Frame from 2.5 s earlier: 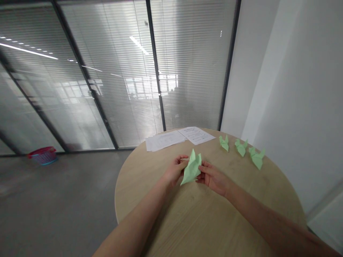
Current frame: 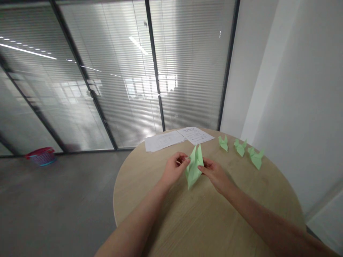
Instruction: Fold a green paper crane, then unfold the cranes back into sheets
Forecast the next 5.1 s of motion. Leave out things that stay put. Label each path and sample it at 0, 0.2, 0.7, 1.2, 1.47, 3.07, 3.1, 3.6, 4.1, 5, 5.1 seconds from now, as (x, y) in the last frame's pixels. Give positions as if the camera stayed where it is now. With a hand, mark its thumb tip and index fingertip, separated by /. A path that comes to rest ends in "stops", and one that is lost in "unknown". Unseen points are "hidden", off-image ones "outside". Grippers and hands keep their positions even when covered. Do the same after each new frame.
green origami paper: (195, 166) (195, 167) (195, 167) (194, 161) (194, 162) (195, 174) (194, 174) (195, 173) (195, 172) (193, 178) (194, 177)
left hand: (189, 160)/(187, 160) (196, 168)/(193, 164) (195, 165)/(188, 167) (187, 156)/(182, 161) (182, 153)/(178, 158) (187, 161)/(185, 158) (187, 161)/(184, 158) (184, 158)/(181, 156) (180, 156)/(179, 159) (189, 172)/(186, 163) (187, 171)/(183, 162)
right hand: (197, 167)/(194, 161) (196, 169)/(193, 160) (197, 169)/(198, 163) (203, 160)/(200, 157) (204, 159)/(202, 155) (212, 151)/(199, 157) (210, 154)/(199, 158) (203, 162)/(202, 156) unknown

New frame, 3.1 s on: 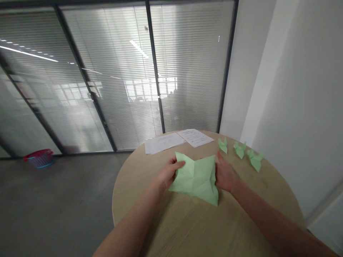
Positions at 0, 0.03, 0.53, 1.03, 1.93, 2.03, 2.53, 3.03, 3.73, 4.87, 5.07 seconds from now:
green origami paper: (195, 177) (194, 176) (195, 176) (195, 175) (194, 181) (194, 180) (194, 179) (198, 180) (186, 180) (186, 179) (182, 180)
left hand: (187, 163)/(185, 160) (187, 163)/(184, 160) (184, 161)/(181, 159) (180, 158)/(179, 162) (189, 175)/(186, 166) (187, 173)/(183, 165) (177, 170)/(173, 163) (200, 181)/(196, 170) (193, 181)/(188, 169) (187, 184)/(180, 171) (184, 187)/(179, 174)
right hand: (212, 154)/(199, 160) (210, 156)/(199, 160) (203, 165)/(202, 159) unknown

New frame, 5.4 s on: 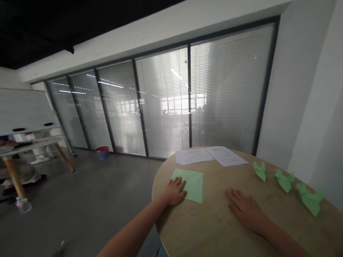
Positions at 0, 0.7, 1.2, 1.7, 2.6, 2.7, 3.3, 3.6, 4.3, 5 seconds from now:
green origami paper: (188, 185) (171, 173) stops
green paper crane: (310, 199) (310, 199) (310, 199) (310, 199) (310, 199) (310, 199) (310, 199) (303, 191) (238, 184) (232, 196)
left hand: (187, 192)/(185, 181) (181, 182)/(180, 178) (191, 181)/(189, 178) (196, 180)/(193, 172) (192, 180)/(189, 178) (191, 179)/(189, 177) (199, 177)/(198, 169) (201, 179)/(201, 171) (211, 176)/(214, 174) (220, 185)/(222, 178)

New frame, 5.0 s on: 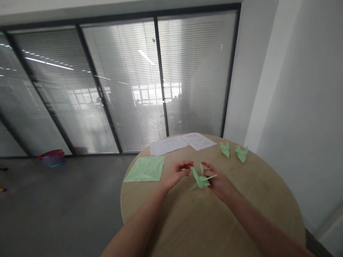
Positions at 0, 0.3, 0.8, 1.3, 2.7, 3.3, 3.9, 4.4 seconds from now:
green paper crane: (202, 181) (201, 182) (197, 182) (192, 182) (187, 170) (197, 170) (198, 173) (200, 172)
left hand: (192, 171)/(194, 164) (194, 170)/(195, 168) (191, 166)/(192, 165) (191, 167)/(191, 173) (187, 163)/(185, 163) (193, 173)/(193, 172) stops
right hand: (202, 173)/(201, 164) (201, 174)/(200, 164) (198, 175)/(198, 163) (196, 174)/(195, 169) (197, 179)/(196, 177) (196, 172)/(195, 168) (197, 171)/(194, 172) (197, 170)/(194, 172)

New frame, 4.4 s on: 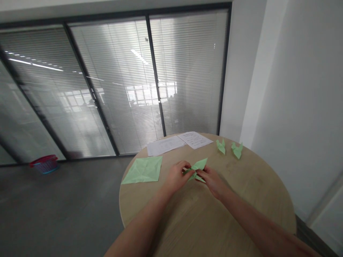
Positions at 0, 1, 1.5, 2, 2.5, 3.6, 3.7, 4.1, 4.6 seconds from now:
green paper crane: (197, 171) (190, 170) (190, 173) (195, 167) (196, 166) (191, 163) (190, 165) (196, 168) (197, 169)
left hand: (193, 172)/(192, 171) (188, 163)/(186, 169) (187, 162)/(185, 166) (193, 168)/(191, 172) (193, 168)/(190, 174) (185, 164)/(189, 163) (184, 164)/(189, 163) (191, 171)/(197, 171) (187, 163)/(186, 163)
right hand: (194, 169)/(192, 171) (194, 170)/(191, 171) (193, 173)/(191, 173) (198, 166)/(196, 167) (200, 164)/(197, 165) (203, 161)/(200, 162) (204, 160)/(202, 161) (199, 165)/(197, 163) (200, 164)/(198, 166)

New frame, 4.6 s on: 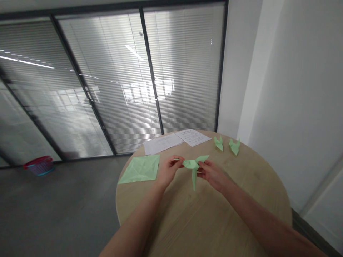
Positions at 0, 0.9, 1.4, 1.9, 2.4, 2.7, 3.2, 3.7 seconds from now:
green paper crane: (194, 166) (195, 166) (187, 165) (190, 166) (191, 165) (191, 165) stops
left hand: (184, 161)/(183, 161) (189, 168)/(189, 164) (186, 163)/(186, 162) (188, 171)/(188, 157) (187, 170)/(187, 155) (187, 165)/(188, 163) (192, 165)/(192, 171) (191, 168)/(192, 173)
right hand: (198, 162)/(196, 163) (198, 162)/(198, 163) (200, 160)/(201, 155) (192, 168)/(193, 168) (192, 167)/(194, 170) (192, 167)/(195, 172) (196, 165)/(197, 165) (195, 168)/(196, 163)

